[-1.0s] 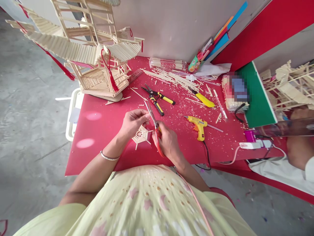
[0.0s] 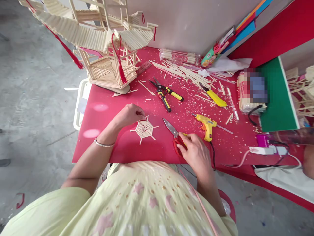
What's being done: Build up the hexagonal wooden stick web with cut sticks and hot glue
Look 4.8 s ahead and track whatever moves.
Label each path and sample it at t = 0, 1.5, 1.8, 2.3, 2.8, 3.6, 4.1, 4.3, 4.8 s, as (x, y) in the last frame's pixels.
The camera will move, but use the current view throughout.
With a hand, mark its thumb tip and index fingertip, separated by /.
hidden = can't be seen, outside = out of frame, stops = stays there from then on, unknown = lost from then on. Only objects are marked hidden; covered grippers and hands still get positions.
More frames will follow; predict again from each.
right hand: (181, 143)/(180, 133) (151, 134)/(148, 127) stops

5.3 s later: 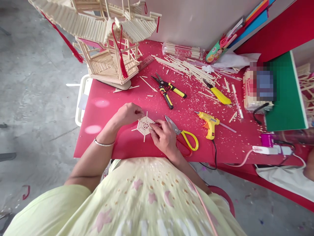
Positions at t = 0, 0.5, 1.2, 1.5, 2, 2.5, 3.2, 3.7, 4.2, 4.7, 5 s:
scissors with red and yellow handles: (181, 134) (181, 134) (181, 134) (180, 135) (180, 135) (180, 134) (180, 134) (179, 135) (180, 131) (156, 118) (155, 117)
short wooden stick piece: (142, 115) (143, 115) (144, 110) (145, 109) (144, 111) (148, 114) (146, 112) (148, 108) (148, 106) (145, 107) (145, 106)
left hand: (142, 116)/(142, 118) (142, 116)/(142, 117) (146, 110)/(142, 112) (147, 111)/(143, 112) (146, 113)/(144, 112) (148, 115)/(146, 113) (145, 113)/(145, 114) (150, 109)/(147, 109) (149, 108)/(148, 106) (147, 106)/(148, 107) (149, 108)/(148, 108)
right hand: (152, 130)/(150, 124) (152, 130)/(149, 125) (169, 137)/(169, 127) (183, 146)/(184, 134) (180, 138)/(182, 131) (150, 115)/(148, 118) (168, 129)/(167, 123) (186, 148)/(183, 132) (170, 141)/(179, 123) (152, 124)/(156, 109) (151, 124)/(155, 110)

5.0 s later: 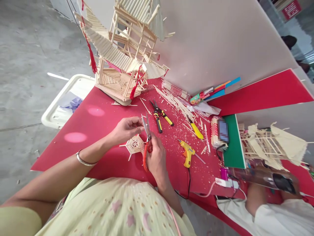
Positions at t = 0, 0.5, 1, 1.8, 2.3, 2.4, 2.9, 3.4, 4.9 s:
scissors with red and yellow handles: (149, 139) (148, 140) (156, 138) (168, 157) stops
short wooden stick piece: (144, 128) (145, 128) (145, 126) (136, 133) (134, 133) stops
left hand: (148, 131)/(145, 130) (148, 130)/(145, 130) (148, 129)/(145, 127) (134, 133)/(134, 135) (134, 134)/(132, 136) stops
right hand: (143, 144)/(149, 131) (143, 142)/(146, 134) (151, 138)/(152, 136) (157, 157)/(156, 149) (141, 151)/(140, 143) stops

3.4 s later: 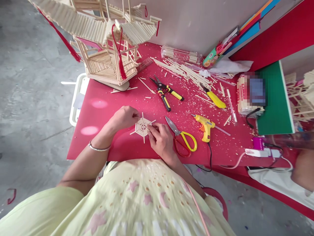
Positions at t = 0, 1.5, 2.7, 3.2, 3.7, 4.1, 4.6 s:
scissors with red and yellow handles: (180, 134) (180, 134) (180, 134) (180, 134) (179, 136) (182, 137) (171, 134)
short wooden stick piece: (139, 117) (139, 118) (139, 118) (139, 118) (144, 115) (148, 116) (151, 120)
left hand: (137, 119)/(137, 121) (137, 118)/(137, 120) (137, 118)/(137, 121) (139, 118)/(137, 121) (145, 115)/(142, 118) (148, 116)/(147, 116) (151, 121)/(151, 122)
right hand: (150, 132)/(147, 125) (150, 133)/(148, 125) (150, 133)/(147, 125) (151, 132)/(148, 125) (183, 146)/(184, 133) (184, 147)/(188, 130) (164, 142)/(168, 126)

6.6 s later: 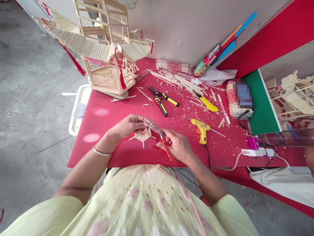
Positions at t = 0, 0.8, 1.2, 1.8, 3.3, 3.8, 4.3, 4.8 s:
short wooden stick piece: (148, 125) (149, 126) (150, 118) (147, 117) (151, 120) stops
left hand: (150, 125)/(151, 127) (149, 131)/(151, 129) (150, 121)/(149, 120) (147, 117)/(146, 118) (149, 119)/(149, 120) stops
right hand: (157, 143)/(160, 131) (165, 142)/(162, 134) (167, 136)/(164, 131) (157, 136)/(157, 129) (160, 139)/(157, 134) (158, 141)/(155, 135) stops

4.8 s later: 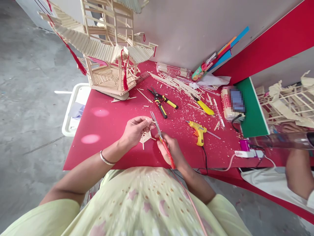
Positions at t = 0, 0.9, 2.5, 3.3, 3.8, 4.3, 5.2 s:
scissors with red and yellow handles: (161, 137) (163, 137) (164, 137) (170, 132) (164, 133) stops
left hand: (152, 120)/(150, 122) (153, 124)/(152, 127) (154, 124)/(151, 127) (154, 121)/(151, 123) (155, 126)/(154, 127) (157, 126)/(154, 128) (156, 126)/(155, 126)
right hand: (159, 141)/(156, 138) (162, 142)/(159, 134) (166, 141)/(162, 135) (168, 137)/(170, 129) (164, 137)/(166, 126) (165, 138)/(165, 128) (165, 137)/(164, 128)

